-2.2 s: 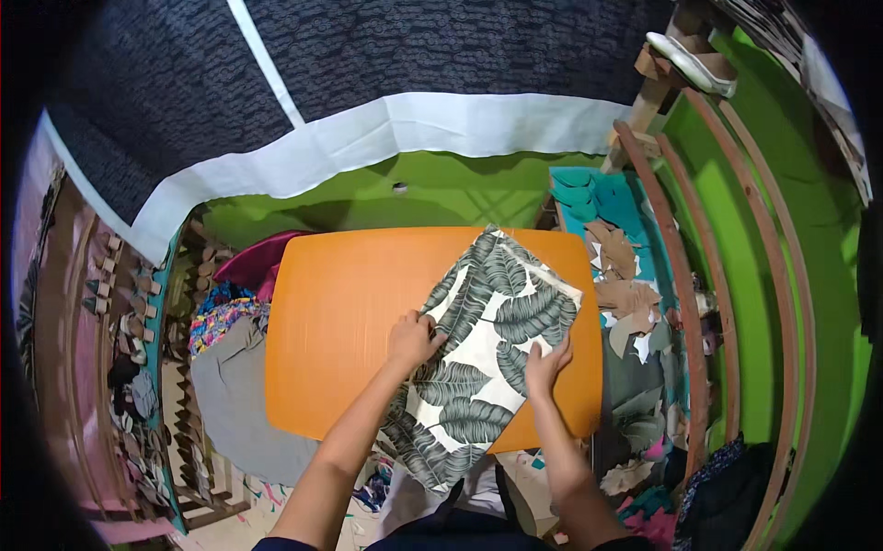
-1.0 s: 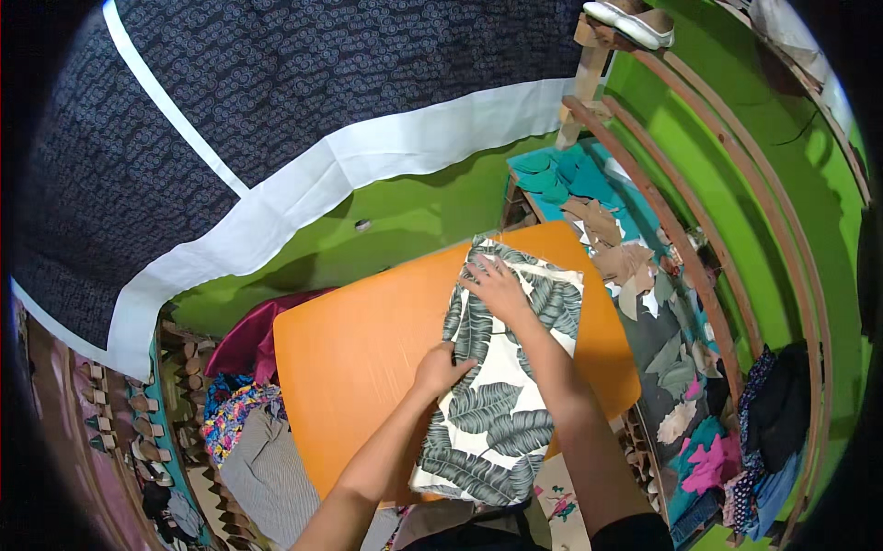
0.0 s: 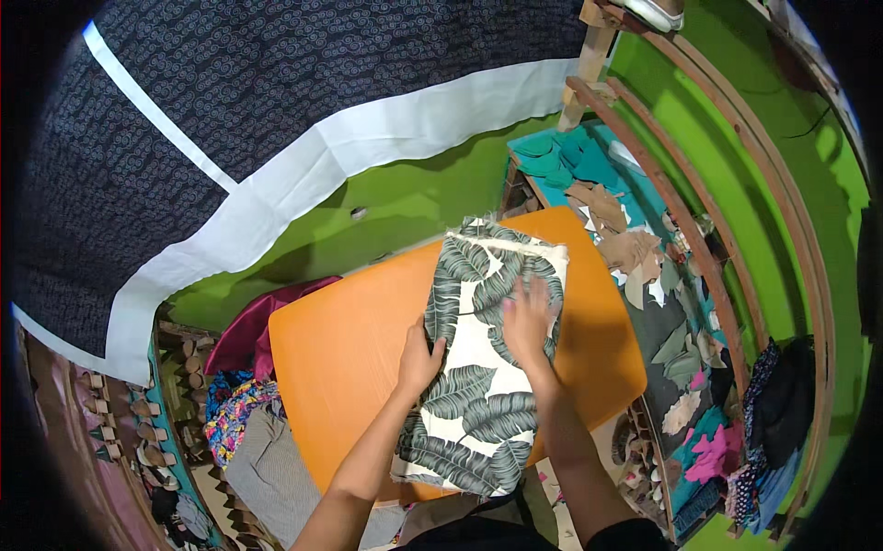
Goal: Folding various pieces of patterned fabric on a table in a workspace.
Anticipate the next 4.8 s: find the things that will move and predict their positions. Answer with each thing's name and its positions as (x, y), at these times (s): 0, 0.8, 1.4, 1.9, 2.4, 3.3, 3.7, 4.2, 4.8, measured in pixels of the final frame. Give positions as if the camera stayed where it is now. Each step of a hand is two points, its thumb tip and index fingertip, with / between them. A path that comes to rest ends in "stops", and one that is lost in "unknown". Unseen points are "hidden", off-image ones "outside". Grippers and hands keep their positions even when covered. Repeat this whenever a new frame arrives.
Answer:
green and white leaf-print fabric: (481, 355) (492, 346) (476, 349) (464, 385) (465, 384) (481, 366) (485, 364) (492, 378) (538, 380)
left hand: (442, 337)/(422, 315) (430, 290)/(434, 281) (394, 369)/(399, 358) (404, 405)/(398, 407) (402, 386)/(406, 374) (464, 385)/(458, 360) (424, 378)/(397, 368) (441, 389)/(435, 370) (476, 390)/(459, 370)
right hand: (512, 304)/(524, 280) (565, 297)/(559, 280) (535, 367)/(526, 356) (526, 391)/(525, 390) (522, 397)/(513, 368) (507, 366)/(517, 341) (536, 370)/(558, 356) (541, 398)/(552, 375) (590, 386)/(601, 371)

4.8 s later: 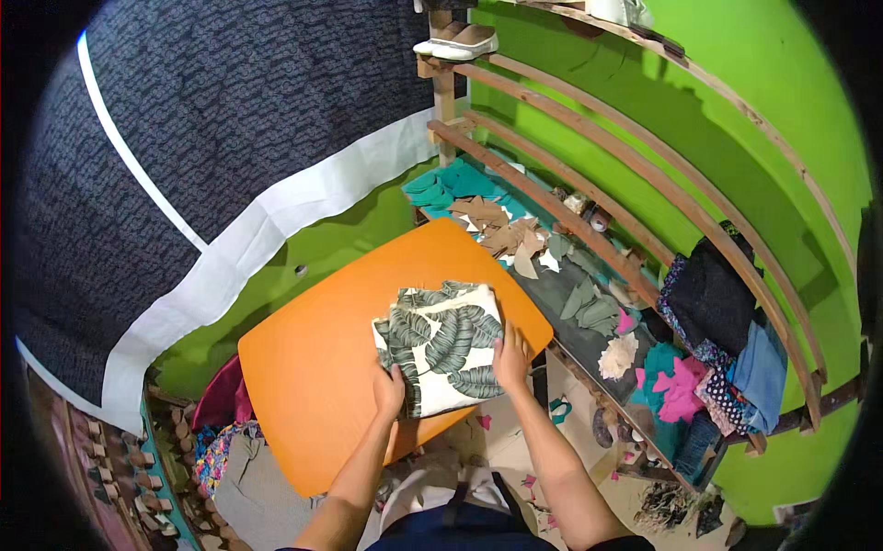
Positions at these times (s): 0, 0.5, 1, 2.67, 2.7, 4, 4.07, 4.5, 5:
green and white leaf-print fabric: (441, 347) (440, 352) (436, 354) (624, 249) (626, 246) (610, 238) stops
left hand: (394, 367)/(377, 354) (391, 373)/(378, 356) (367, 350)/(357, 340) (591, 221)/(578, 215) (593, 218)/(581, 212) (578, 268)/(582, 252) (558, 275)/(563, 258) (409, 358)/(402, 357) (342, 481)/(334, 481)
right hand: (490, 342)/(497, 329) (497, 346)/(506, 327) (498, 328)/(509, 315) (660, 279)/(678, 267) (662, 276)/(680, 266) (585, 286)/(605, 270) (562, 294)/(579, 274) (435, 361)/(426, 334) (345, 474)/(327, 459)

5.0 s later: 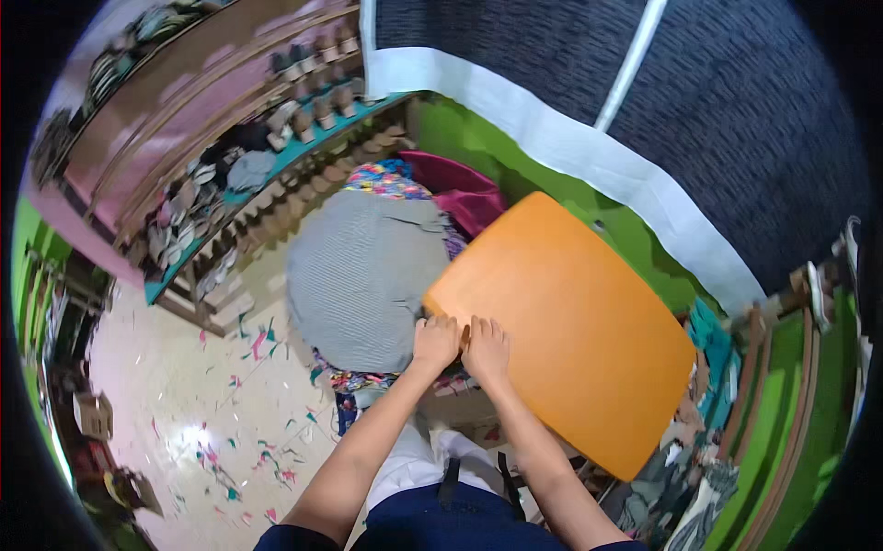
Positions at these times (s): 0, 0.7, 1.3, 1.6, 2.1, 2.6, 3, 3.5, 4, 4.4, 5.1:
gray striped fabric: (364, 280) (364, 280) (363, 265) (363, 263) (363, 272) (351, 254) (347, 236) (502, 231) (598, 319) stops
left hand: (457, 334)/(451, 326) (382, 334)/(378, 332) (382, 337)/(379, 335) (359, 316)/(371, 329) (326, 307)/(341, 314) (363, 342)/(341, 322) (343, 310)/(321, 285) (420, 308)/(410, 275) (544, 338)/(554, 316) (568, 322)/(582, 310) (581, 354)/(585, 342)
right hand: (469, 337)/(479, 316) (405, 344)/(415, 339) (412, 333)/(418, 334) (360, 324)/(363, 317) (407, 350)/(419, 347) (363, 309)/(367, 310) (401, 252)/(401, 250) (642, 263)/(637, 246) (710, 389)/(703, 376) (643, 371)/(662, 367) (586, 353)/(596, 338)

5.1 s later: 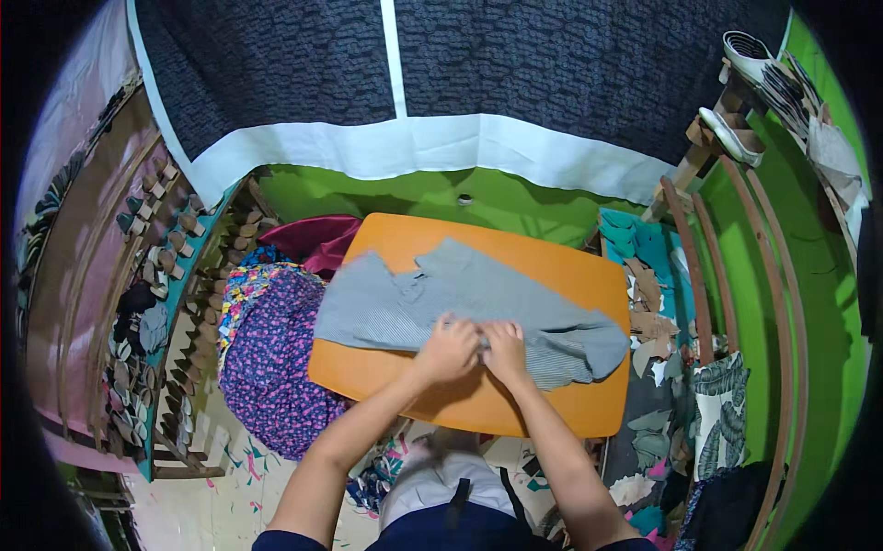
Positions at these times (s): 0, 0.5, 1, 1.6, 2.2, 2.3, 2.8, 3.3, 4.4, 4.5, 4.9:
gray striped fabric: (469, 310) (461, 332) (461, 348) (476, 361) (490, 352) (494, 352) (475, 321) (467, 327) (468, 340) (499, 348) (493, 337)
left hand: (471, 354)/(469, 341) (415, 387)/(421, 379) (411, 451)/(424, 441) (426, 467)/(429, 460) (454, 347)/(457, 334) (455, 341)/(456, 331) (421, 242)/(415, 244) (384, 307)/(369, 301) (414, 327)/(413, 330) (409, 304)/(412, 303) (363, 220)/(370, 218)
right hand: (483, 346)/(483, 328) (487, 414)/(483, 405) (497, 421)/(495, 411) (553, 402)/(552, 392) (577, 375)/(572, 381) (578, 364)/(574, 368) (593, 270)/(593, 274) (549, 329)/(554, 330) (572, 357)/(558, 356) (584, 344)/(571, 341) (661, 267)/(656, 261)

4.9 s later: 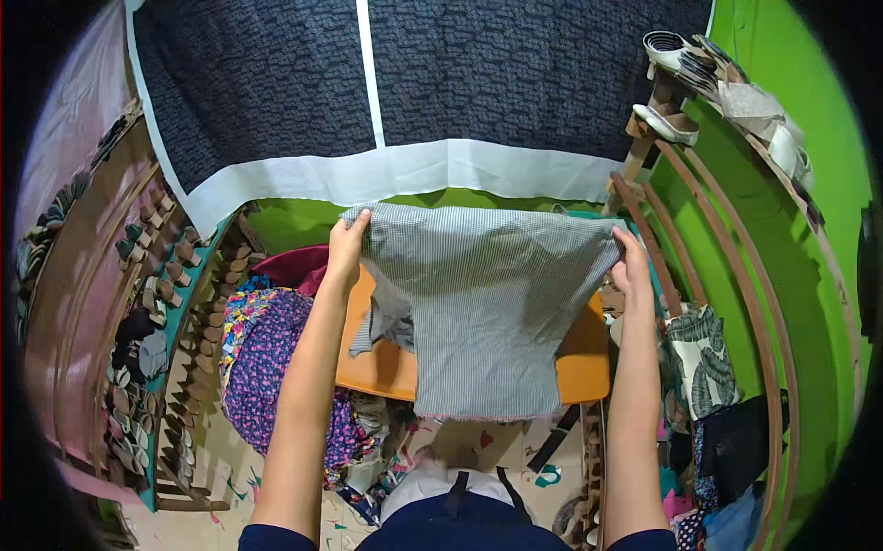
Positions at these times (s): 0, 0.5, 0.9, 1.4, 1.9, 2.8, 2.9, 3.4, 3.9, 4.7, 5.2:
gray striped fabric: (486, 303) (478, 346) (472, 374) (457, 414) (438, 484) (484, 457) (481, 431) (477, 351) (486, 311) (490, 301) (484, 335)
left hand: (374, 215)/(378, 216) (388, 368)/(371, 347) (392, 427)/(394, 407) (387, 451)/(388, 448) (463, 511)/(470, 506) (364, 409)/(370, 397) (365, 387)/(372, 373) (383, 299)/(393, 284) (413, 233)/(416, 219) (413, 260)/(424, 245) (412, 384)/(419, 371)
right hand: (619, 233)/(614, 229) (560, 372)/(571, 354) (571, 410)/(568, 395) (551, 448)/(549, 441) (496, 504)/(490, 495) (614, 397)/(612, 385) (612, 375)/(607, 363) (590, 303)/(586, 295) (566, 241)/(562, 234) (583, 252)/(580, 243) (578, 369)/(575, 361)

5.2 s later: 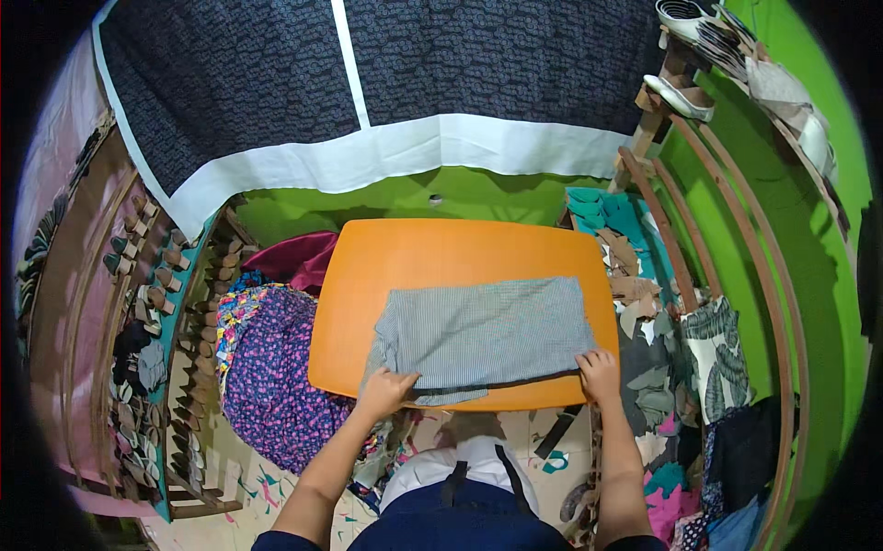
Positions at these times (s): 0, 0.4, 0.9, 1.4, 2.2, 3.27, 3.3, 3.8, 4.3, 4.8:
gray striped fabric: (483, 335) (482, 342) (484, 351) (481, 320) (484, 328) (475, 327) (475, 326) (483, 317) stops
left hand: (408, 391)/(415, 377) (410, 338)/(410, 332) (419, 306)/(413, 298) (414, 313)/(407, 311) (392, 377)/(410, 355) (409, 379)/(422, 370) (413, 375)/(424, 366) (444, 293)/(441, 295) (447, 333)/(444, 311) (436, 362)/(448, 338)
right hand: (584, 367)/(580, 359) (584, 321)/(588, 319) (566, 286)/(567, 286) (497, 255)/(512, 231) (487, 421)/(482, 399) (482, 420)/(476, 405) (486, 418)/(480, 403) (529, 325)/(523, 325) (517, 340)/(521, 319) (510, 391)/(506, 369)

